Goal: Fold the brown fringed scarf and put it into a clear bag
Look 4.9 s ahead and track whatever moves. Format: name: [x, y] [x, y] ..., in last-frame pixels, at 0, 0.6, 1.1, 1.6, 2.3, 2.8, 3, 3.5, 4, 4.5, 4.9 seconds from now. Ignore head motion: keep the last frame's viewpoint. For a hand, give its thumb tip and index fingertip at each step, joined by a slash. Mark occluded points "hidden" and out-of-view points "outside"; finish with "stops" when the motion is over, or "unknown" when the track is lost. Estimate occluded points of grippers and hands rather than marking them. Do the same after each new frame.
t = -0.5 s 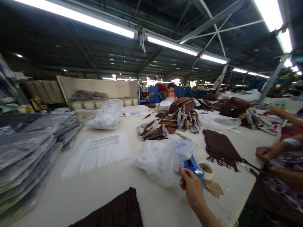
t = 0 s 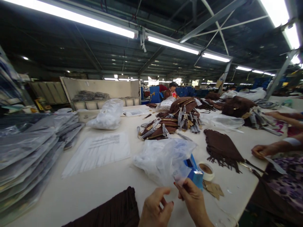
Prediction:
small clear plastic bag: [179, 177] [171, 178] [149, 192] outside outside outside outside outside outside [92, 220] outside
left hand: [173, 201]/[172, 188] [169, 178]/[170, 185] [129, 187]/[132, 196] outside outside outside outside unknown
right hand: [176, 184]/[177, 187] [175, 185]/[171, 183] [171, 188]/[170, 180] [122, 215]/[125, 210] [99, 218]/[107, 211] [104, 220]/[103, 206] outside outside outside outside outside

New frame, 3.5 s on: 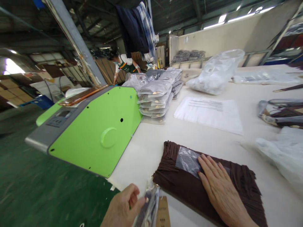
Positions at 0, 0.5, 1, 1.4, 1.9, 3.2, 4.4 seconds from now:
small clear plastic bag: [196, 164] [196, 164] [208, 162] [203, 164] stops
brown cardboard tag: [163, 213] [163, 213] [163, 213] [163, 213] [163, 213] [163, 215] [135, 141]
left hand: [141, 197]/[138, 201] [118, 182]/[126, 187] [203, 173]/[209, 167] [192, 167]/[201, 162] [194, 175]/[201, 174] [161, 215]/[164, 207] [135, 140]/[138, 143]
right hand: [200, 176]/[197, 160] [199, 176]/[197, 159] [201, 175]/[199, 160] [199, 175]/[198, 164] [210, 177]/[215, 159] [201, 181]/[199, 165] [201, 183]/[199, 165]

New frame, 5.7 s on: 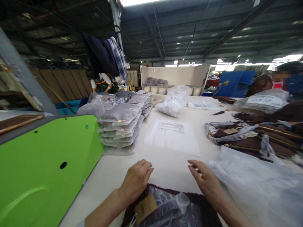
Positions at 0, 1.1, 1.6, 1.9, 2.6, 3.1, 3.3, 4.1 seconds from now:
large clear bag with printed text: [172, 134] [169, 132] [167, 135] [166, 140] [166, 151] [165, 155] [166, 154] [168, 156]
left hand: [151, 167]/[152, 170] [162, 142]/[163, 143] [160, 144]/[160, 144] [163, 149]/[157, 148] [129, 156]/[135, 156] [132, 161]/[128, 161] [136, 164]/[132, 163] [135, 171]/[134, 173]
right hand: [191, 166]/[187, 162] [173, 138]/[176, 143] [176, 145]/[176, 147] [174, 148]/[181, 149] [207, 163]/[202, 164] [207, 173]/[209, 170] [205, 178]/[209, 174] [209, 184]/[205, 192]

